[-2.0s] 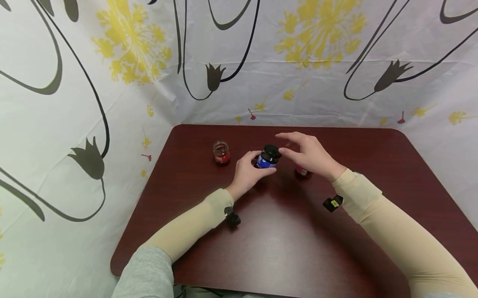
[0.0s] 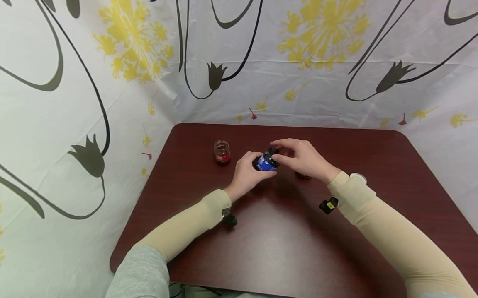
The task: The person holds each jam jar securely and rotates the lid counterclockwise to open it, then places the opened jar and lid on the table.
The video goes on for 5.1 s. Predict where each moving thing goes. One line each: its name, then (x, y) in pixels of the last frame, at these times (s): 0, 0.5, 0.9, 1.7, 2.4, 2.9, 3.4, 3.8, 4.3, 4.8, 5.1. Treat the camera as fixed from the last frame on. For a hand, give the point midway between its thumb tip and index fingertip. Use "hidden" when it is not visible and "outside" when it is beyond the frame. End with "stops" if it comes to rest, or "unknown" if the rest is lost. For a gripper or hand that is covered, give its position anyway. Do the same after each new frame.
left hand: (274, 164) (276, 165) (276, 166) (280, 172) (277, 171) (276, 171) (274, 170) (273, 171) stops

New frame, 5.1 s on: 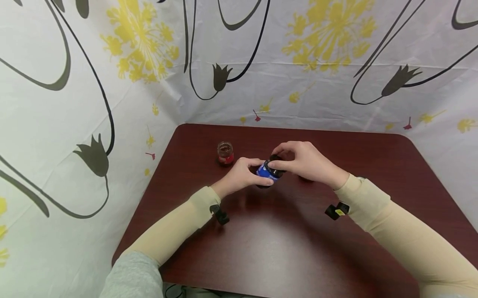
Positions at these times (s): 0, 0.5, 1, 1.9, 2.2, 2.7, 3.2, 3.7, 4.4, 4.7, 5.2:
right hand: (277, 161) (277, 163) (278, 166) (278, 169) (280, 166) (282, 161) (283, 166) (283, 168) (282, 168) (282, 169) (281, 172)

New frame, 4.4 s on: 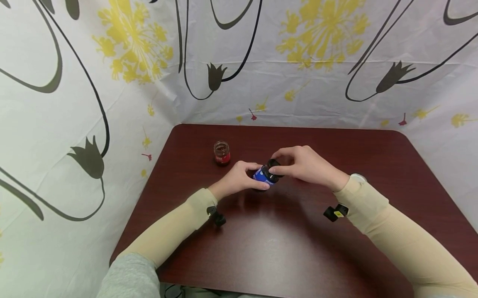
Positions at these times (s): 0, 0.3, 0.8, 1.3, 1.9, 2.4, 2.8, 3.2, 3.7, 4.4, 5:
blue-labeled jam jar: (265, 175) (264, 176) (265, 178) (264, 177) (264, 178) (263, 177) (261, 176) (257, 172) (251, 166) (248, 163) (249, 160)
black jar lid with white underside: (274, 167) (274, 168) (274, 168) (275, 169) (276, 171) (279, 169) (281, 171) (285, 170) (298, 174) (318, 177) (335, 181)
left hand: (271, 176) (271, 177) (270, 178) (270, 179) (269, 180) (269, 179) (267, 178) (264, 175) (259, 167) (256, 163) (256, 159)
right hand: (277, 166) (277, 167) (276, 170) (276, 173) (280, 172) (284, 171) (289, 173) (293, 174) (306, 181) (321, 176) (337, 181)

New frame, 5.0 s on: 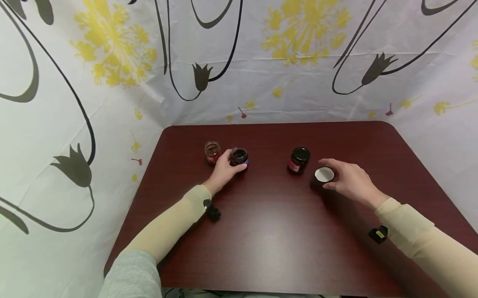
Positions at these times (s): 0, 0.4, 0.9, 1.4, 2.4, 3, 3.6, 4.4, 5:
black jar lid with white underside: (324, 175) (334, 179) (343, 183) (354, 178) (368, 173) (369, 171) (369, 173) stops
right hand: (326, 175) (334, 182) (344, 184) (355, 179) (370, 172) (369, 171) (368, 172) (371, 173) (374, 166)

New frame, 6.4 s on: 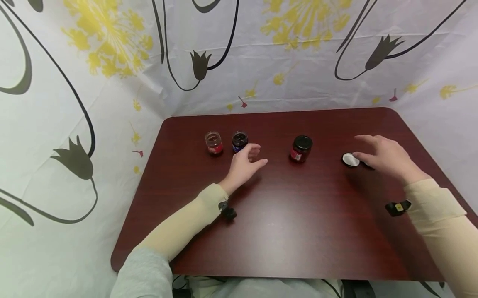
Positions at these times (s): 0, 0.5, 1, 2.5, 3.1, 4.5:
red-labeled jam jar with black lid: (300, 148) (300, 148) (300, 148) (300, 148) (301, 148) (290, 147)
left hand: (268, 154) (279, 149) (292, 148) (306, 148) (307, 150) (297, 148)
right hand: (359, 146) (346, 144) (339, 142) (326, 141) (323, 140) (310, 136)

